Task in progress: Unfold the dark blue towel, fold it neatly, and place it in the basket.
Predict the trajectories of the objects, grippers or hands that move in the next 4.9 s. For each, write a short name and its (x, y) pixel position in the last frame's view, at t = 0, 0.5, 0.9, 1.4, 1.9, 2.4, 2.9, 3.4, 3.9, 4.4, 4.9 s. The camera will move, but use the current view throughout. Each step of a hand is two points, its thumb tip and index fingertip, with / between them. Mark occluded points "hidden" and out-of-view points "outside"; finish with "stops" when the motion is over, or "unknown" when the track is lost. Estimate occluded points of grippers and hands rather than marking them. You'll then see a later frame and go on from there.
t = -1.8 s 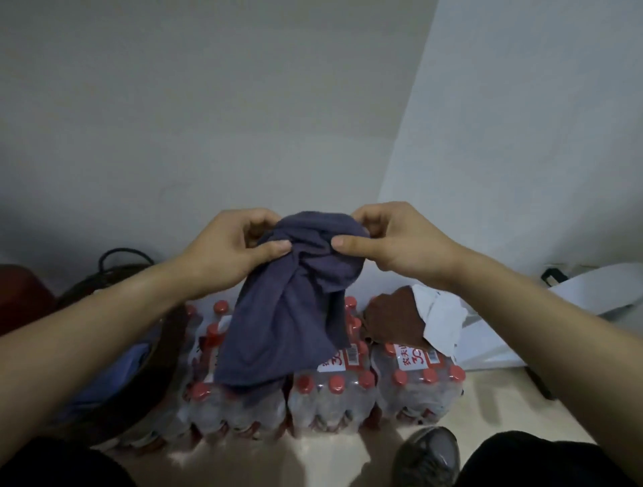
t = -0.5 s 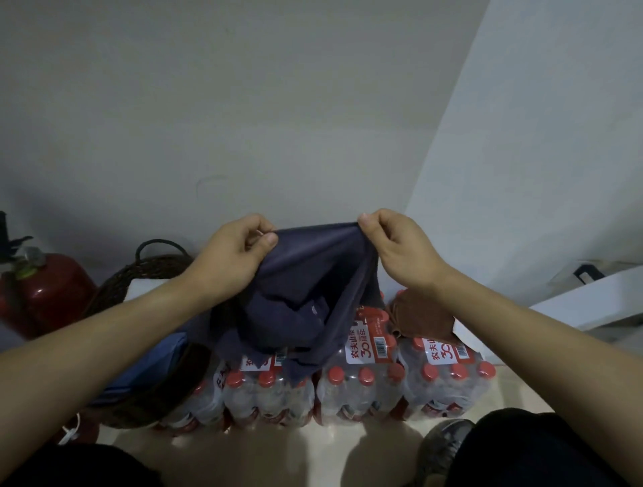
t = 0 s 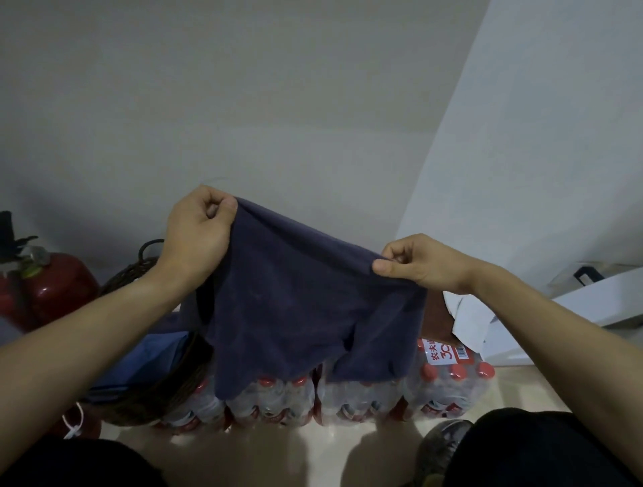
dark blue towel: (306, 304) (331, 283) (326, 296) (342, 334) (339, 356) (299, 360) (326, 357) (329, 390) (323, 372) (320, 366) (318, 361)
left hand: (229, 196)/(233, 208) (223, 203)/(228, 213) (247, 234)/(250, 244) (327, 283)/(305, 290) (338, 315)/(339, 309) (330, 333)/(307, 308) (283, 344)/(282, 338) (270, 357)/(259, 352) (270, 327)/(264, 324) (260, 296)/(254, 289) (278, 315)/(273, 295)
right hand: (370, 264)/(382, 278) (425, 231)/(459, 258) (436, 215)/(462, 244) (377, 218)/(353, 218) (333, 277)/(357, 263) (359, 300)/(352, 299) (375, 297)/(366, 301) (443, 363)/(441, 363) (392, 327)/(385, 317) (365, 295)/(369, 291) (349, 312)/(352, 296)

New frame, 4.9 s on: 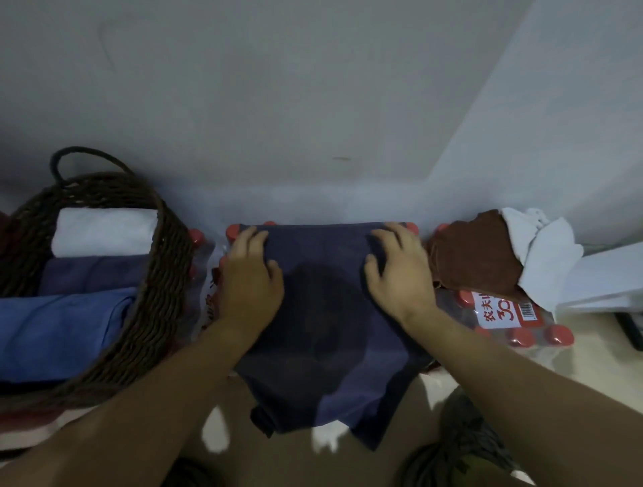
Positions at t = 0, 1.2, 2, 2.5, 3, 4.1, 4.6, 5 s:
dark blue towel: (327, 321) (324, 324) (328, 333) (328, 335) (327, 309) (336, 410) (308, 419) (304, 423)
left hand: (270, 260)/(263, 231) (254, 388)/(234, 382) (220, 380)/(220, 393) (232, 285)/(225, 280) (268, 369)/(247, 364) (288, 363)/(294, 263) (272, 218)/(244, 241) (257, 188)/(239, 257)
right hand: (371, 256)/(376, 232) (375, 396)/(398, 383) (400, 392)/(404, 413) (424, 322)/(447, 300) (325, 356)/(320, 350) (285, 298)/(311, 291) (256, 292)/(266, 297) (262, 227)/(254, 268)

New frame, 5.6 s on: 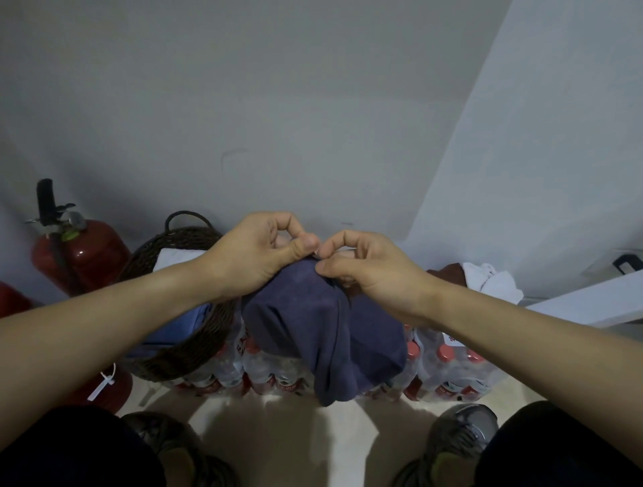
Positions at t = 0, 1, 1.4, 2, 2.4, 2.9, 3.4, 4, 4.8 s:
dark blue towel: (327, 329) (341, 333) (343, 333) (343, 328) (338, 318) (333, 321) (332, 319) (334, 315) (320, 327)
left hand: (317, 237)/(307, 249) (264, 269)/(274, 281) (279, 266)/(282, 288) (275, 260)/(278, 278) (272, 262)/(276, 272) (274, 266)/(270, 269) (281, 263)/(279, 263) (301, 260)/(296, 259) (280, 346)/(266, 352)
right hand: (315, 269)/(321, 260) (419, 334)/(403, 311) (415, 334)/(409, 338) (426, 332)/(420, 327) (404, 268)/(405, 284) (391, 270)/(395, 281) (384, 275)/(387, 271) (339, 262)/(336, 255) (287, 260)/(287, 266)

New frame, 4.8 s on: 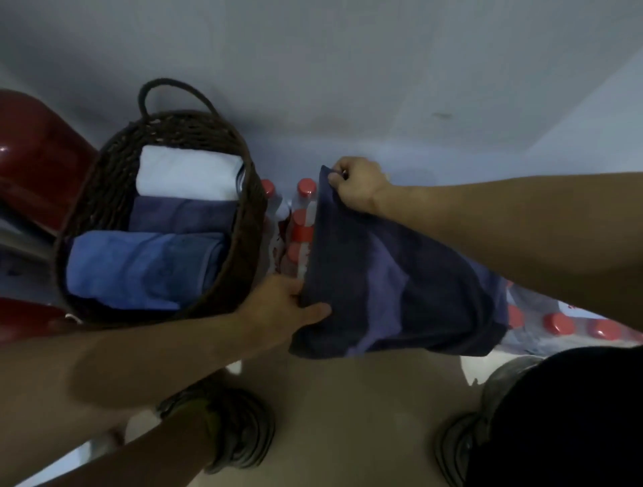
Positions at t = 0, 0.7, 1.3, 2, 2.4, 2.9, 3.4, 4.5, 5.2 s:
dark blue towel: (390, 286) (404, 274) (402, 276) (410, 281) (425, 291) (446, 288) (454, 288) (573, 139) (619, 105)
left hand: (329, 308)/(311, 318) (397, 238)/(384, 250) (471, 224)/(477, 197) (477, 236)/(477, 197) (472, 257)/(479, 233) (516, 340)/(507, 332) (512, 322)/(493, 321) (307, 55)/(314, 85) outside
right hand: (333, 173)/(332, 182) (437, 170)/(441, 160) (497, 343)/(517, 351) (498, 392)/(502, 380) (502, 366)/(515, 385) (521, 289)/(527, 286) (504, 298)/(509, 297) outside outside

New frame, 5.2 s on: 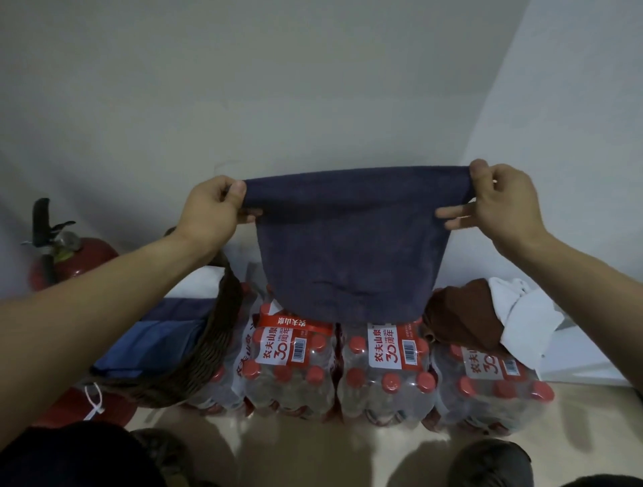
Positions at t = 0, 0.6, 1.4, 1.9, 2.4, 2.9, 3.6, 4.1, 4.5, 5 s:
dark blue towel: (352, 241) (333, 335) (334, 336) (335, 337) (339, 337) (356, 334) (340, 339) (327, 346) (327, 346) (348, 350)
left hand: (237, 183)/(248, 195) (235, 374)/(227, 376) (259, 303)/(259, 313) (267, 296)/(260, 298) (303, 344)/(301, 314) (315, 351)/(313, 317) (297, 346)/(292, 342) (297, 342)/(294, 346) unknown
right hand: (476, 158)/(463, 186) (428, 366)/(447, 383) (405, 301)/(404, 304) (396, 312)/(412, 325) (392, 338)/(403, 337) (419, 335)/(406, 321) (362, 312)/(360, 302) (307, 334)/(302, 331) (335, 328)/(332, 300) (375, 368)/(373, 351)

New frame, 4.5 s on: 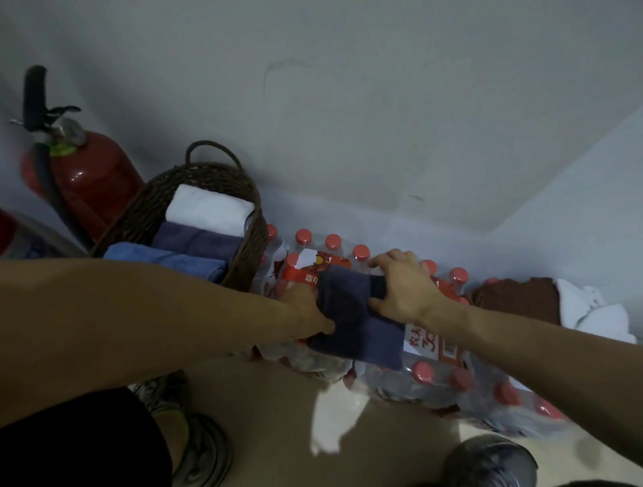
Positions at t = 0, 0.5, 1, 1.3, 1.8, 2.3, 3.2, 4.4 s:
dark blue towel: (359, 318) (386, 331) (447, 344) (445, 342) (449, 337) (425, 337) (483, 242) (413, 347)
right hand: (372, 301)/(373, 269) (416, 358)/(411, 337) (478, 368)/(499, 372) (467, 414)/(455, 358) (467, 382)/(463, 351) (453, 325)/(454, 331) (518, 247)/(522, 234) (433, 354)/(449, 356)

